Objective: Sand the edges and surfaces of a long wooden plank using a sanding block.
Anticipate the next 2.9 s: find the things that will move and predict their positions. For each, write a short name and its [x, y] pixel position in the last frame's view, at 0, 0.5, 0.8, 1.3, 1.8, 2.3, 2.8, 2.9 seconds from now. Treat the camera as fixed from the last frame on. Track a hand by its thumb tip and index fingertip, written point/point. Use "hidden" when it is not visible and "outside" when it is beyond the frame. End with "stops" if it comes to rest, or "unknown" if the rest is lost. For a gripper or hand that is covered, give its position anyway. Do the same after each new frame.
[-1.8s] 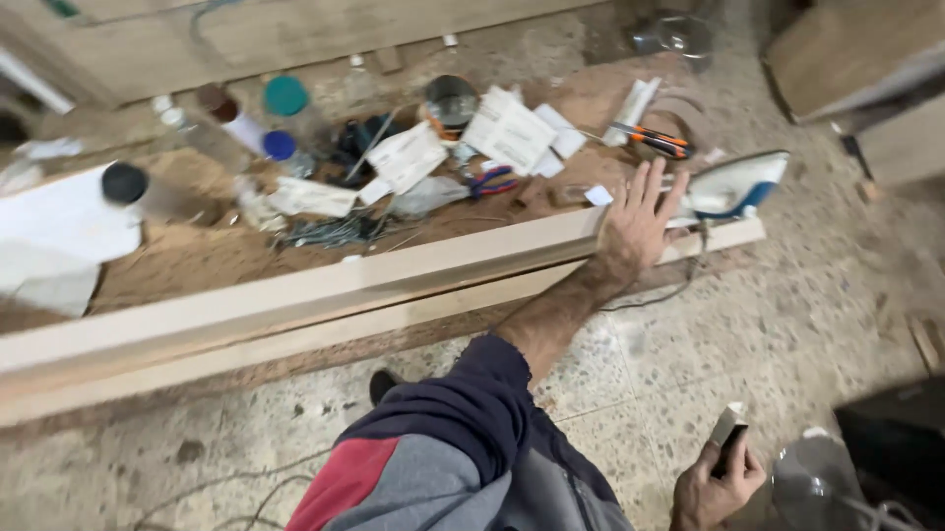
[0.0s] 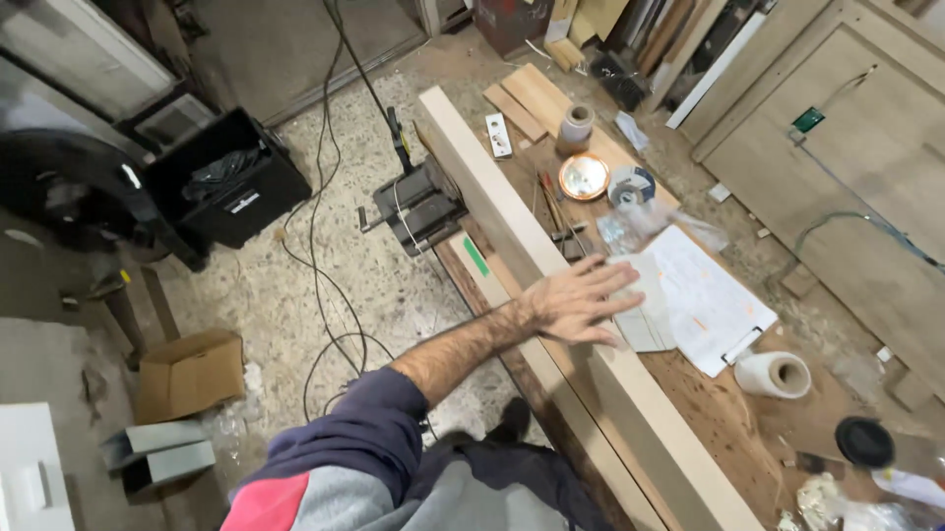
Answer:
long light wooden plank: [594, 336] [594, 336] [594, 336] [594, 336] [594, 336] [594, 336] [541, 310] [551, 319]
black sanding block with white sandpaper: hidden hidden hidden [588, 246] [617, 309] [592, 309] [663, 323] [659, 309]
metal vise handle: [363, 220] [355, 206] [350, 199] [345, 191] [366, 231] [359, 205] stops
left hand: [614, 337]/[641, 290] [476, 109]/[490, 85] [420, 34]/[422, 16] [366, 213]/[362, 191] [362, 222]/[384, 244] [391, 221]/[380, 235] [487, 270]/[499, 239] [494, 275]/[512, 243]

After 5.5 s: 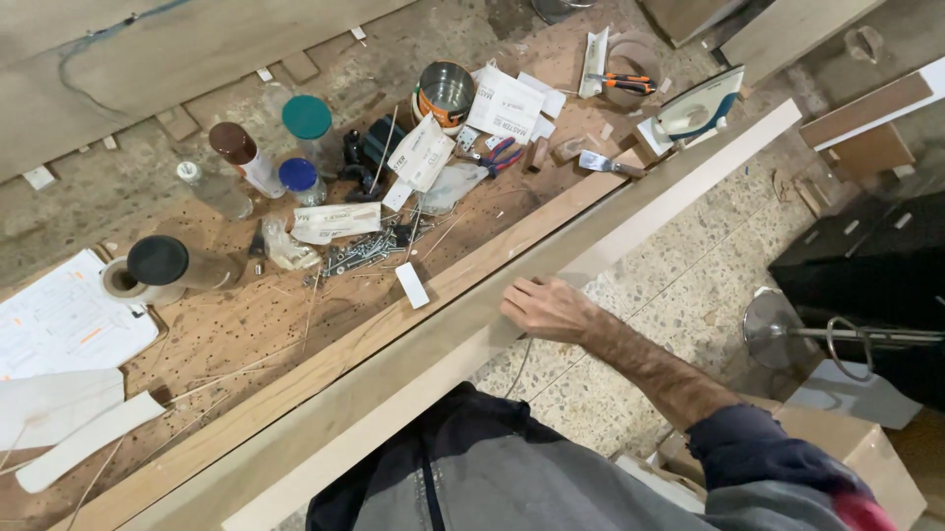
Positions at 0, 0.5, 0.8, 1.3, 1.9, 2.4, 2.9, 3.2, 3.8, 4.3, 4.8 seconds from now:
long light wooden plank: [436, 361] [412, 365] [407, 384] [400, 410] [420, 401] [427, 393] [421, 393] [415, 379] [417, 367] [418, 378] [428, 353]
small white rectangular block: [412, 285] [412, 285] [412, 285] [412, 285] [412, 285] [412, 285] [412, 285] [412, 285] [412, 285] [394, 252] [400, 224]
right hand: [519, 312]/[516, 305] [524, 330]/[514, 317] [544, 369]/[572, 323] [557, 341]/[551, 337] [578, 348]/[558, 348] [570, 341]/[541, 342] [566, 339]/[537, 336] [560, 334]/[536, 333] [553, 328]/[531, 327] [550, 335]/[527, 336] [549, 326]/[527, 318]

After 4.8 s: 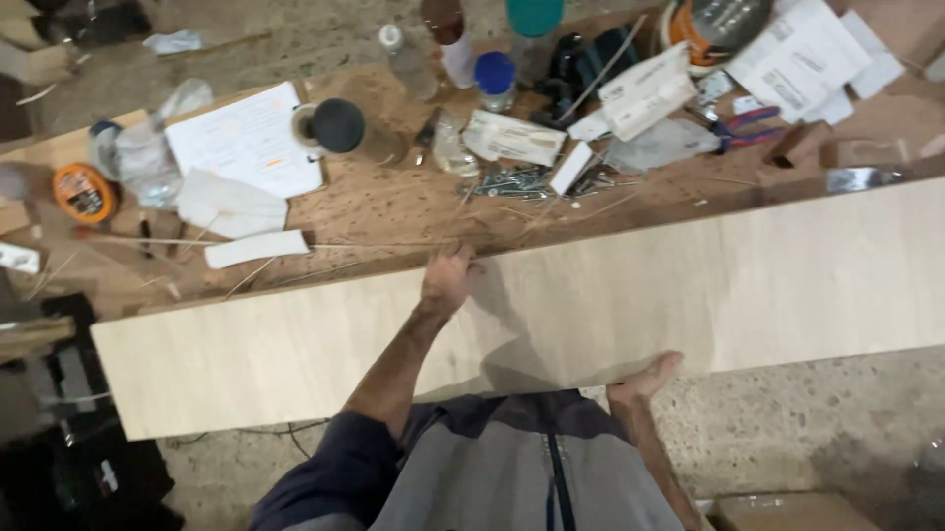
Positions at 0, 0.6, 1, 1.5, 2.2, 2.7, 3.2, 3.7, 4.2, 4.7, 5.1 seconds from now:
long light wooden plank: [539, 314] [558, 302] [561, 297] [502, 281] [502, 281] [502, 281] [502, 281] [502, 281] [502, 281] [304, 373] [332, 339]
black sanding block with white sandpaper: [257, 248] [257, 248] [257, 248] [254, 249] [280, 342] [373, 530] outside outside outside outside outside
left hand: [485, 266]/[473, 257] [493, 247]/[481, 239] [494, 242]/[483, 237] [266, 244]/[263, 231] [311, 328]/[308, 323] outside outside outside outside [126, 396]/[130, 381] [171, 368]/[178, 360]
right hand: [686, 357]/[661, 330] [695, 339]/[665, 303] [696, 335]/[665, 299] [670, 377]/[657, 378] [422, 403]/[426, 372] [425, 497]/[422, 471] outside/[323, 507] outside outside outside outside

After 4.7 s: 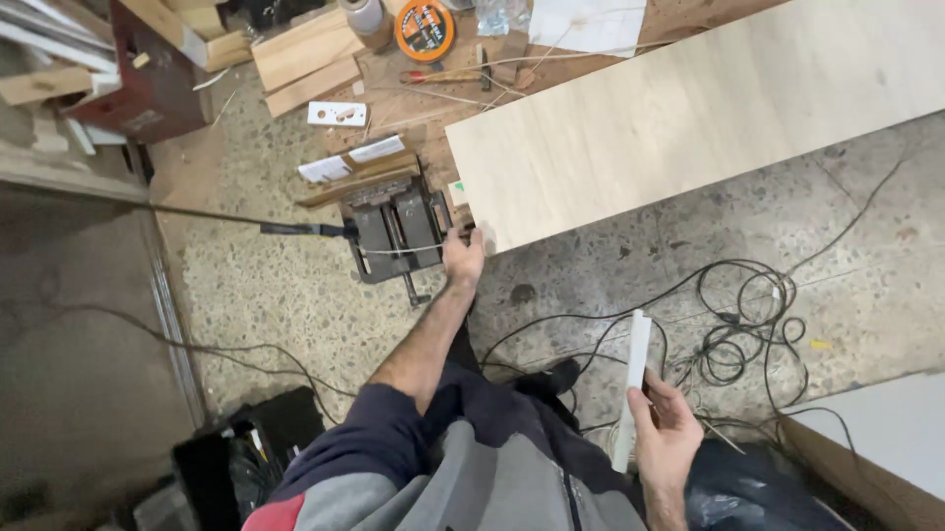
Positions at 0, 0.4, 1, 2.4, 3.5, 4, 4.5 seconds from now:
long light wooden plank: [797, 81] [758, 101] [605, 182] stops
black sanding block with white sandpaper: [635, 386] [550, 372] [535, 327] [509, 189] [469, 199] [542, 183] [494, 208]
left hand: [484, 232]/[469, 229] [493, 224]/[484, 226] [478, 172]/[462, 167] [480, 126]/[476, 115] unknown
right hand: [633, 393]/[645, 375] [556, 391]/[574, 376] [535, 358]/[551, 334] [510, 224]/[517, 204] [493, 218]/[498, 211] [538, 209]/[543, 212] [516, 222]/[527, 221]

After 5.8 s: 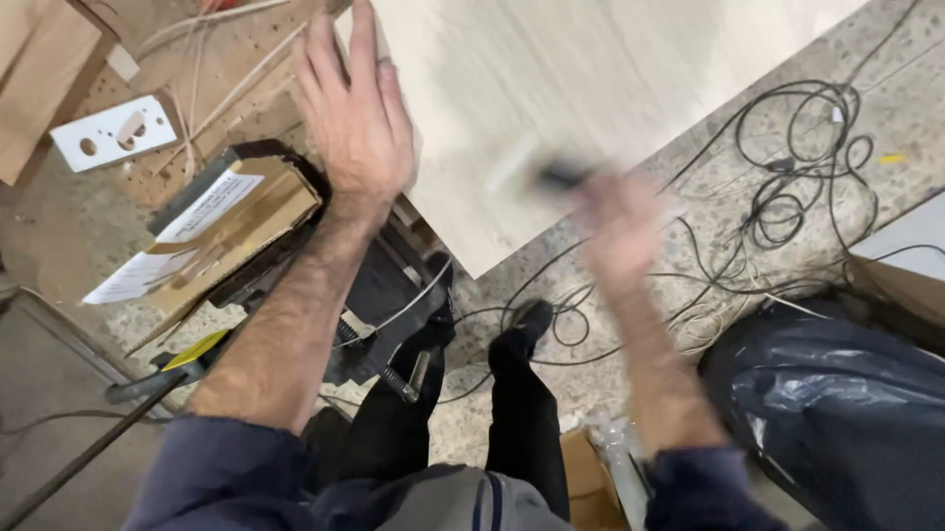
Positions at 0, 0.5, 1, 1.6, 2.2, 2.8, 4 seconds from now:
black sanding block with white sandpaper: [576, 180] [826, 31] outside [655, 114] outside [805, 22] outside
right hand: [581, 197]/[596, 171] [769, 155]/[799, 94] [900, 86]/[849, 33] [708, 103]/[701, 96] outside [911, 27]/[859, 7] outside

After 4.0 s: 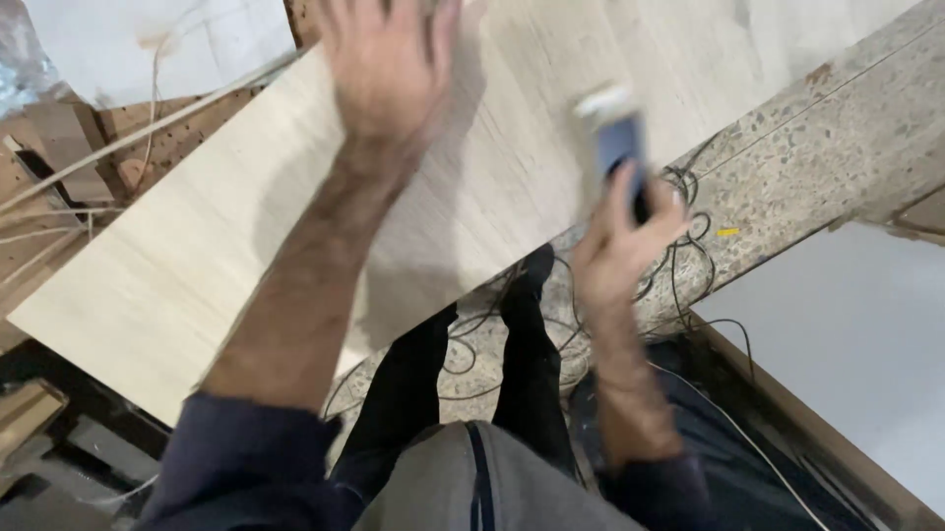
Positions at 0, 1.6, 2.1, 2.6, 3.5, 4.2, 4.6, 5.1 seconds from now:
black sanding block with white sandpaper: [622, 159] [669, 124] [605, 208] [544, 226] [591, 199] [736, 80] outside [862, 3]
right hand: [612, 195]/[628, 159] [643, 143]/[671, 116] [595, 218]/[596, 202] [544, 218]/[537, 209] [600, 177]/[600, 154] [701, 77]/[719, 39] [863, 4]/outside [827, 21]/outside

